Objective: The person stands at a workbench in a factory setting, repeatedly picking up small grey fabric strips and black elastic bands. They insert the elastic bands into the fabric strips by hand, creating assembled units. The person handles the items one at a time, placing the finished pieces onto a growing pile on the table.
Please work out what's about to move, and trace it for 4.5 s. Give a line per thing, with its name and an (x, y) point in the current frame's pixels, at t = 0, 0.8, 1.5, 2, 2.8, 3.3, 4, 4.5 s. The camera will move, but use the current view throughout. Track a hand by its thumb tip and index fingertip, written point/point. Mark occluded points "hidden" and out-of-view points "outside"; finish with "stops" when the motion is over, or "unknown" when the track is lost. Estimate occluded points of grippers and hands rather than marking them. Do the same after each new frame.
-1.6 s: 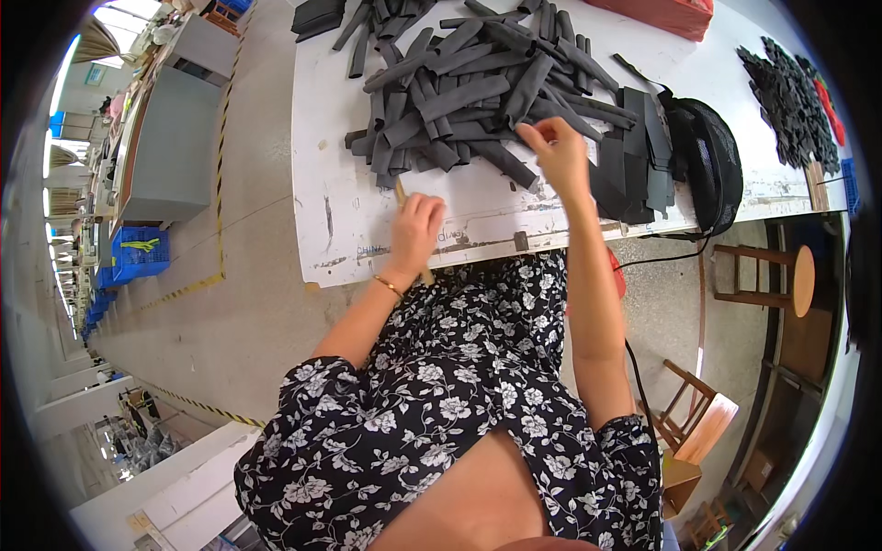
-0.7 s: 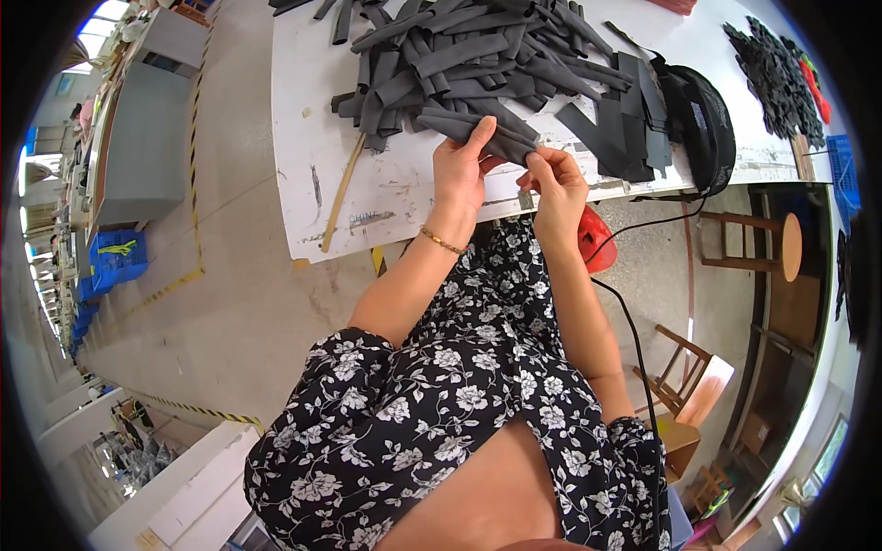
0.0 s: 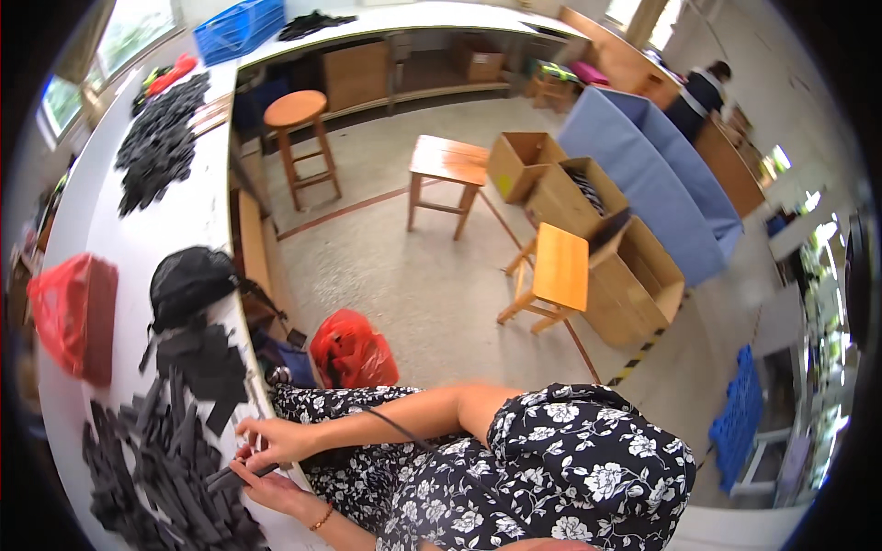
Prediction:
grey fabric sleeve: (225, 477) (244, 490) (270, 533) (254, 535) outside outside outside outside
black elastic band: (223, 408) (223, 408) (232, 425) (247, 516) (252, 517) (249, 516) (247, 514) (263, 527)
left hand: (230, 461)/(242, 451) (232, 490)/(229, 478) (266, 530)/(265, 525) (253, 535)/(246, 524) outside/(241, 540) outside/(240, 542) (243, 550)/(237, 539) outside
right hand: (250, 463)/(246, 446) (258, 380)/(259, 375) (245, 425)/(239, 423) (259, 522)/(247, 518) (263, 527)/(244, 530) (256, 525)/(242, 527) (254, 524)/(240, 532) (276, 527)/(250, 534)

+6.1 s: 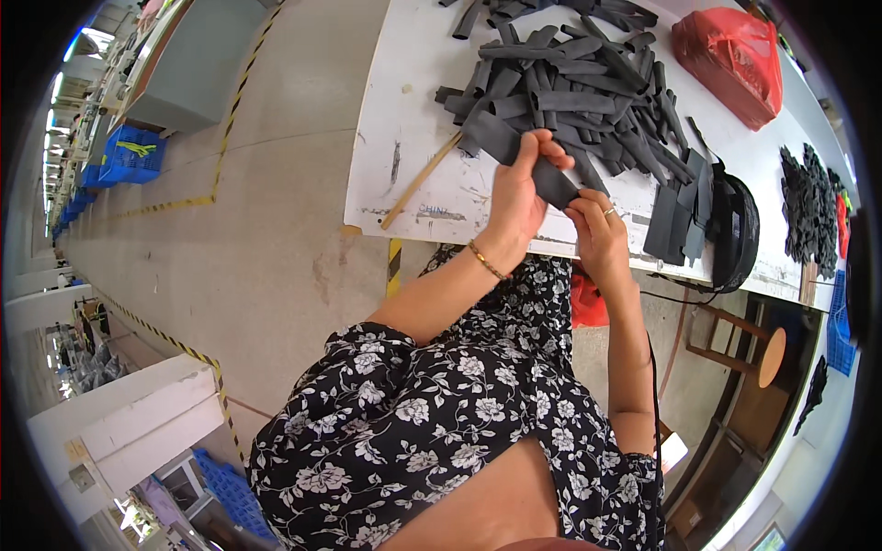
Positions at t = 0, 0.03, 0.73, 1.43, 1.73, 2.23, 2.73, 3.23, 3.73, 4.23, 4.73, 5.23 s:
grey fabric sleeve: (515, 154) (516, 156) (508, 161) (531, 166) (532, 178) (542, 201) (550, 218) stops
grey fabric sleeve: (586, 168) (586, 168) (586, 168) (586, 168) (586, 168) (586, 168) (584, 173) (565, 176) (540, 151) stops
black elastic band: hidden hidden hidden hidden hidden (663, 222) (654, 206) (652, 205) (598, 216) (595, 210) (602, 199) (600, 194)
left hand: (526, 133)/(548, 137) (526, 135)/(548, 139) (524, 145)/(547, 148) (498, 130)/(523, 122) (493, 143)/(501, 137) (512, 167)/(513, 164) (581, 160)/(564, 161) (546, 161)/(556, 166) (534, 141)/(541, 141) (546, 144)/(547, 144) stops
right hand: (570, 210)/(575, 203) (569, 209)/(575, 202) (562, 203)/(565, 197) (578, 187)/(580, 184) (581, 196)/(582, 194) (567, 222)/(569, 228) (645, 216)/(657, 219) (652, 210)/(663, 198) (587, 234)/(605, 208) (603, 226)/(600, 203) (613, 220)/(608, 196) (619, 214)/(613, 193)

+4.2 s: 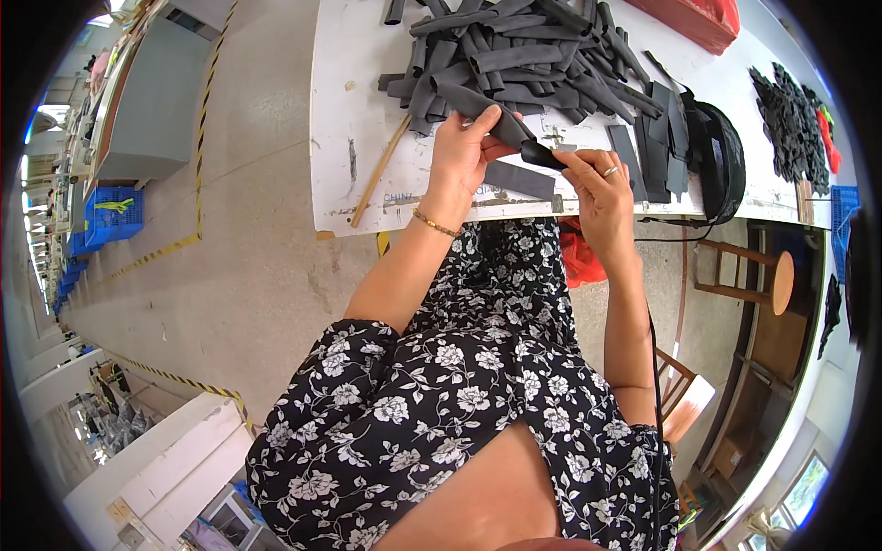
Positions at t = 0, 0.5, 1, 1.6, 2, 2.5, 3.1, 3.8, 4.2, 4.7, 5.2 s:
grey fabric sleeve: (482, 112) (483, 115) (482, 110) (477, 100) (476, 104) (441, 98) (455, 115) (453, 123) (452, 123) (427, 109) (474, 139)
black elastic band: (554, 160) (559, 147) (555, 142) (550, 142) (550, 140) (522, 159) (517, 148) hidden hidden hidden hidden
left hand: (494, 105)/(496, 105) (496, 107)/(490, 106) (497, 106)/(493, 101) (497, 108)/(489, 95) (509, 119)/(492, 98) (501, 103)/(521, 100) (502, 113)/(530, 111) (477, 104)/(505, 97) (471, 102)/(500, 95) (443, 91)/(476, 68) (439, 126)/(446, 117)
right hand: (572, 177)/(562, 153) (581, 167)/(569, 143) (585, 160)/(572, 139) (573, 159)/(561, 139) (576, 160)/(562, 137) (523, 178)/(536, 145) (529, 167)/(533, 154) (533, 158)/(534, 154) (531, 161)/(531, 156) (556, 136)/(550, 143) (545, 152)/(548, 146)

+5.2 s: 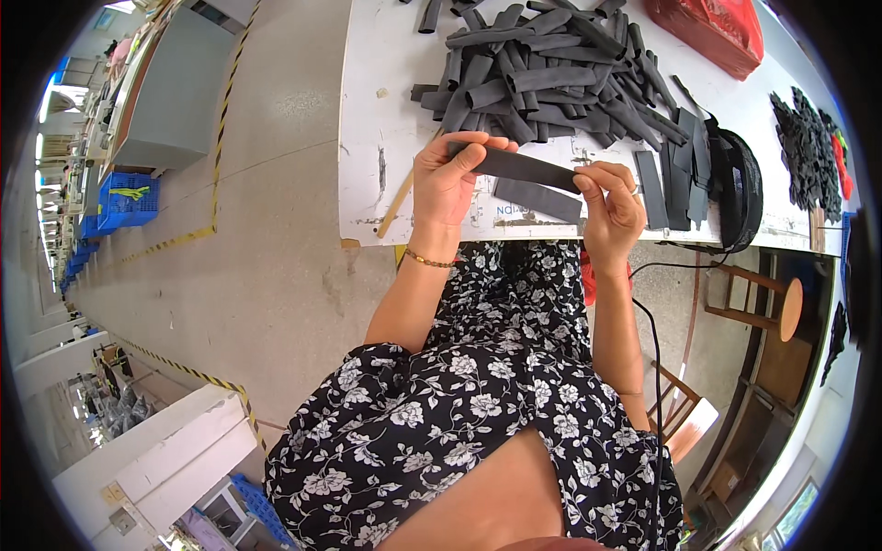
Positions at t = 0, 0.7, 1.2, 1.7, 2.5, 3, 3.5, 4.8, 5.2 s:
grey fabric sleeve: (515, 165) (542, 204) stops
grey fabric sleeve: hidden hidden (497, 37) (534, 71) (515, 114) (517, 120) (498, 112) (496, 128) (494, 134)
black elastic band: (650, 189) (650, 189) (650, 189) (645, 176) (605, 173) (600, 169) (583, 153) hidden hidden
left hand: (477, 146)/(484, 136) (504, 187)/(500, 176) (505, 55)/(499, 52) (528, 66)/(523, 75) (518, 105)/(531, 110) (528, 113)/(532, 116) (534, 120)/(535, 113) (506, 110)/(532, 108) (513, 119)/(539, 119)
right hand: (578, 178)/(581, 172) (578, 214)/(578, 216) (627, 184)/(640, 179) (633, 197)/(634, 195) (577, 195)/(600, 169) (592, 185)/(591, 164) (565, 179)/(577, 144) (557, 179)/(562, 175) (547, 176)/(553, 172)

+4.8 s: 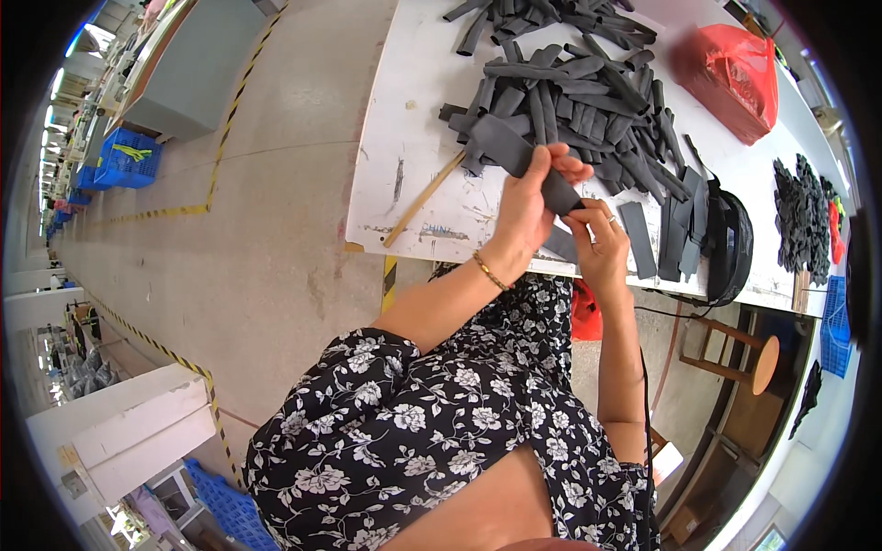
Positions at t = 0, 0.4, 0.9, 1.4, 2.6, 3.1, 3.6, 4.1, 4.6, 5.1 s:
grey fabric sleeve: (524, 161) (513, 167) (518, 165) (558, 182) (560, 232) stops
grey fabric sleeve: hidden hidden hidden hidden hidden (508, 96) (516, 121) (528, 143) (527, 152) (540, 160)
black elastic band: (638, 238) (638, 238) (638, 238) (638, 238) (638, 238) (632, 227) (627, 212) (599, 224) (596, 206) (610, 207)
left hand: (537, 147)/(560, 149) (541, 156)/(563, 161) (529, 150)/(558, 152) (526, 149)/(548, 143) (519, 141)/(512, 135) (520, 100)/(513, 105) (536, 120)/(534, 119) (529, 139)/(532, 138) (537, 144)/(544, 148) (555, 158)/(558, 156)
right hand: (570, 219)/(575, 216) (561, 214)/(567, 212) (562, 204)/(558, 202) (587, 202)/(592, 200) (581, 261)/(587, 248) (623, 246)/(627, 243) (619, 219)/(624, 222) (582, 237)/(597, 209) (591, 219)/(595, 198) (597, 213)/(606, 195)

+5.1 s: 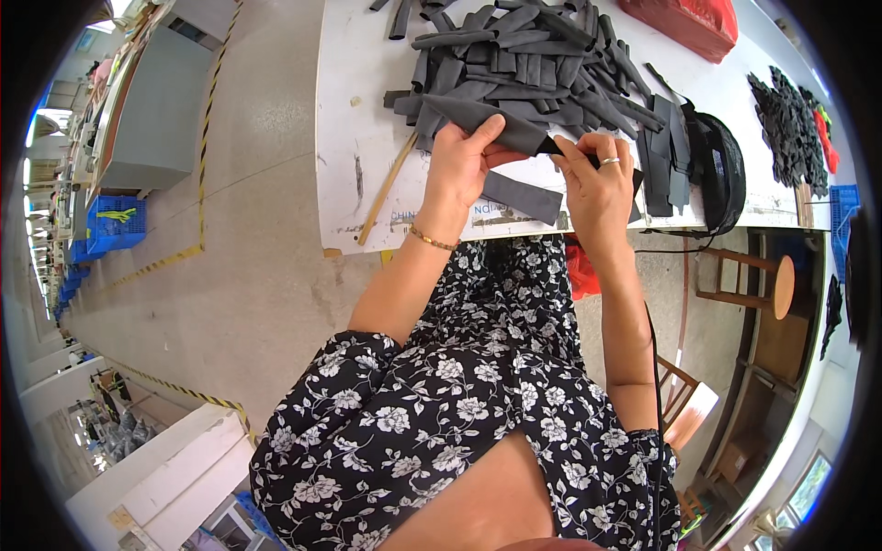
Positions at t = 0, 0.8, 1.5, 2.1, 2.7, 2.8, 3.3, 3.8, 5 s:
grey fabric sleeve: (485, 123) (438, 118) (466, 133) (464, 128) (474, 149) (475, 153) (518, 162) (514, 195) (511, 194)
black elastic band: (562, 152) (502, 151) hidden hidden hidden hidden hidden hidden hidden
black elastic band: (612, 183) (612, 183) (612, 183) (612, 183) (612, 183) (612, 183) (612, 183) (612, 183) (560, 174)
left hand: (500, 116)/(503, 114) (494, 123)/(517, 121) (478, 116)/(505, 111) (473, 110)/(502, 103) (418, 133)/(425, 120) (416, 137)/(420, 127) (474, 131)/(479, 131) (449, 94)/(450, 96) (464, 104)/(477, 97)
right hand: (558, 162)/(561, 141) (520, 177)/(525, 163) (529, 174)/(533, 169) (517, 164)/(526, 164) (532, 171)/(536, 157) (531, 174)/(534, 161) (568, 170)/(566, 169) (554, 201)/(561, 198) (552, 192)/(572, 171)

